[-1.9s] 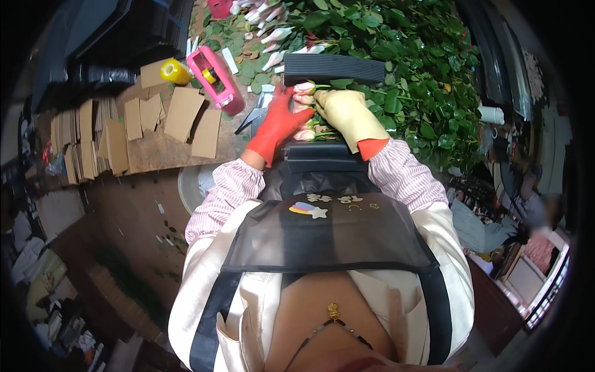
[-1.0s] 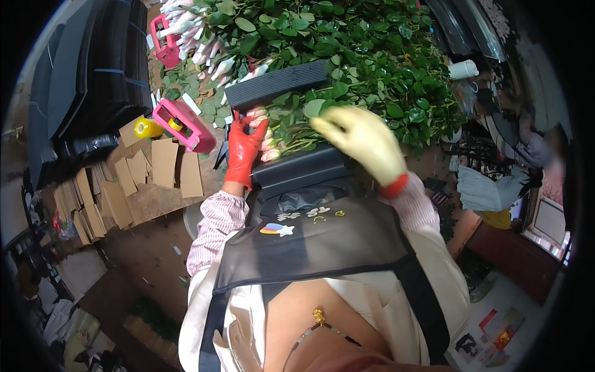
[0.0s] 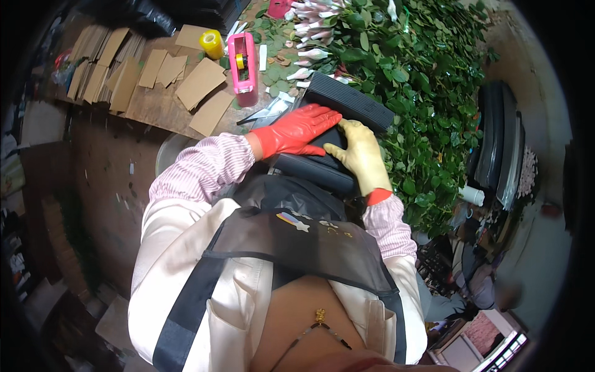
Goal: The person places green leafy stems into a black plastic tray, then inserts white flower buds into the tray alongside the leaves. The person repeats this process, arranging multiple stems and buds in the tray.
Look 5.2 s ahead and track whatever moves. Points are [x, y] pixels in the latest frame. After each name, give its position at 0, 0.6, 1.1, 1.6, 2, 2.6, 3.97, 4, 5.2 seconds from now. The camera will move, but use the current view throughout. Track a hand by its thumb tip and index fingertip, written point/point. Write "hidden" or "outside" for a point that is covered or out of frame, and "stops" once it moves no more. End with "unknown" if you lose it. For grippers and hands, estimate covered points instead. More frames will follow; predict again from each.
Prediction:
black corrugated wrapping sheet: [333, 135] [346, 108] [355, 107] [335, 150] [350, 125] [369, 128] stops
brown cardboard piece: [200, 83] [200, 83] [201, 55] [310, 92] [318, 134] [317, 131] [311, 132] [312, 132] [313, 126]
leafy rose stem: hidden hidden hidden hidden hidden hidden [386, 23] [380, 27] [344, 178]
left hand: [324, 145]/[341, 119] [316, 147]/[333, 124] [322, 152]/[335, 129] [327, 147]/[336, 124] [302, 130]/[316, 117] [304, 141]/[311, 135] [298, 144]/[307, 137] [300, 145]/[307, 138] [295, 164]/[304, 149]
right hand: [331, 149]/[339, 127] [234, 116]/[226, 101] [220, 64]/[218, 54] [319, 101]/[321, 103] [323, 140]/[329, 148] [401, 133]/[407, 126] [444, 68]/[441, 48] [448, 76]/[445, 57] [415, 109]/[407, 95]

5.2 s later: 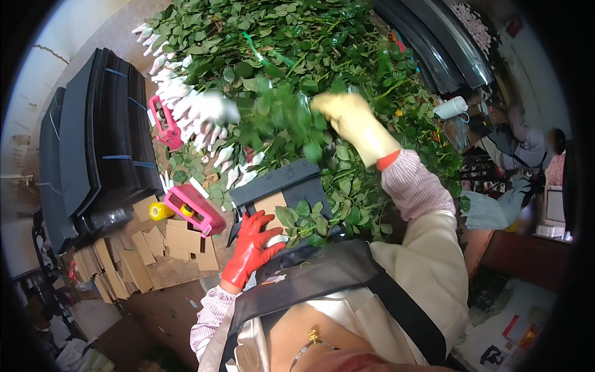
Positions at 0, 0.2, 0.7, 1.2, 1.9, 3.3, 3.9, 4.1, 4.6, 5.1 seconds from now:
leafy rose stem: [284, 113] [312, 147] hidden hidden hidden hidden hidden hidden hidden hidden
leafy rose stem: hidden hidden [286, 122] [297, 142] [332, 211] [332, 211] [332, 211] [332, 211] [332, 211] hidden
leafy rose stem: hidden hidden hidden hidden hidden hidden [365, 113] [324, 115] hidden hidden
left hand: [283, 247]/[280, 231] [284, 248]/[281, 232] [282, 246]/[282, 233] [283, 243]/[277, 221] [278, 236]/[276, 218] [279, 227]/[270, 206] [280, 228]/[272, 206] [279, 229]/[273, 207] [283, 230]/[275, 207] [276, 224]/[271, 213]
right hand: [331, 112]/[314, 109] [347, 144]/[334, 141] [312, 98]/[304, 94] [370, 131]/[358, 119] [332, 121]/[329, 117] [380, 172]/[372, 156] [411, 118]/[393, 99] [374, 104]/[360, 92] [296, 72]/[291, 64] [330, 97]/[305, 90]

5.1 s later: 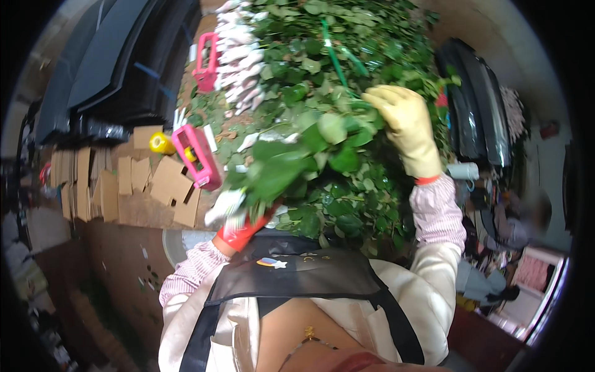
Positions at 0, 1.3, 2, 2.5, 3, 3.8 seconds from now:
bunch of leafy rose stems: [311, 149] [356, 117] [353, 163] [361, 162] [346, 172] [340, 174]
white foam bud sleeves: [225, 208] [268, 118] [301, 137] [311, 136] [286, 169] [285, 169]
left hand: [274, 204]/[275, 192] [281, 201]/[283, 186] [285, 191]/[272, 164] [285, 179]/[281, 164] [280, 181]/[279, 165] [290, 181]/[282, 168]
right hand: [385, 112]/[370, 95] [437, 123]/[428, 102] [411, 201]/[407, 189] [426, 199]/[424, 181] [400, 189]/[393, 179] [300, 180]/[308, 167]

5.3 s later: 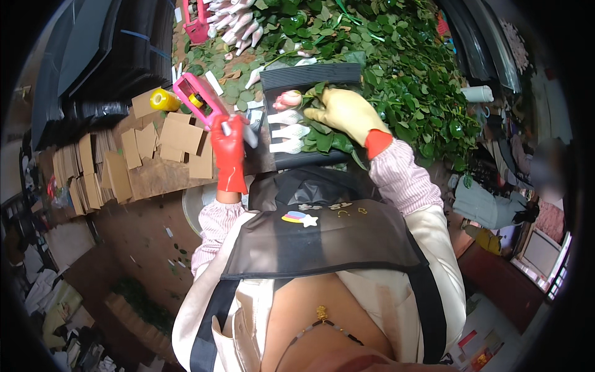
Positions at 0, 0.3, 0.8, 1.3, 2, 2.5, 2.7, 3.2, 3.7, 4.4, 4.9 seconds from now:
leafy rose stem: [327, 132] [327, 132] [316, 127] [316, 122] [315, 123] [315, 123] [315, 123] [316, 125] [311, 129] stops
white foam bud sleeves: [244, 130] [266, 123] [253, 136] [247, 140] [241, 167] hidden hidden hidden hidden hidden hidden
left hand: [239, 113]/[237, 117] [278, 117]/[273, 120] [266, 132]/[252, 130] [242, 135]/[245, 138] [226, 164]/[231, 167] [284, 142]/[276, 106] [285, 144]/[282, 107] [305, 150]/[281, 103] [304, 133]/[279, 105] [300, 121]/[293, 114] [300, 120]/[274, 99]
right hand: [312, 109]/[319, 98] [310, 115]/[316, 95] [309, 129]/[310, 116] [313, 133]/[317, 124] [325, 137]/[324, 135] [324, 140]/[324, 137] [325, 139]/[323, 139] [313, 132]/[315, 125] [309, 122]/[311, 114] [316, 116]/[313, 104] [305, 109]/[309, 102]

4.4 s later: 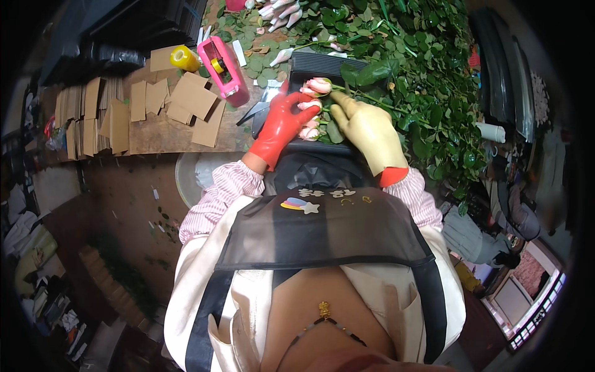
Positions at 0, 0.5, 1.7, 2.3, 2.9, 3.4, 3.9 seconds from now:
black corrugated wrapping sheet: [330, 70] [330, 70] [330, 70] [330, 70] [330, 70] [335, 109] [329, 117]
brown cardboard piece: [194, 96] [194, 96] [194, 96] [196, 65] [322, 107] [323, 114] [330, 96]
bunch of leafy rose stems: [367, 95] [365, 95] [360, 90] [376, 104] [376, 104] [376, 104] hidden
left hand: [317, 110]/[312, 101] [317, 110]/[296, 83] [304, 107]/[294, 91] [194, 100]/[189, 96] [316, 129]/[323, 93] [314, 138]/[325, 92] [323, 99]/[327, 84]
right hand: [336, 109]/[335, 97] [325, 100]/[331, 94] [335, 97]/[328, 79] [325, 120]/[318, 104] [331, 115]/[336, 124] [358, 168]/[363, 168] [338, 114]/[346, 94]

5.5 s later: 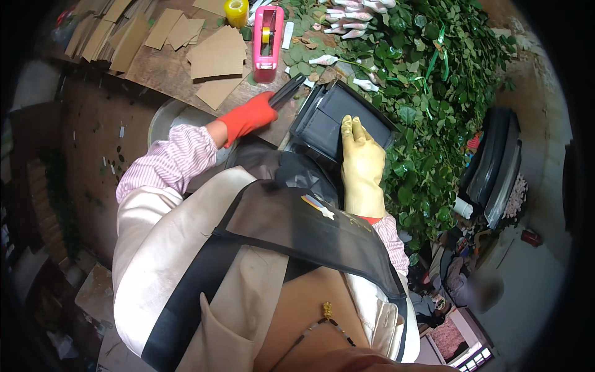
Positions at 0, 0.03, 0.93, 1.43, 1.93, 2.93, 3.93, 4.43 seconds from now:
black plier stapler: [285, 92] [289, 91] [305, 111] [283, 133] [304, 99] [334, 81] [385, 176] [374, 170]
left hand: [272, 116]/[272, 88] [275, 117]/[277, 91] [289, 123]/[294, 106] [268, 121]/[278, 108] [290, 105]/[295, 102] [315, 116]/[317, 68] [330, 148]/[362, 130] [332, 148]/[363, 130]
right hand: [346, 127]/[353, 121] [347, 127]/[353, 121] [354, 134]/[350, 114] [354, 125]/[359, 120] [354, 130]/[355, 117] [314, 159]/[361, 109] [368, 187]/[382, 178] [357, 179]/[370, 176]

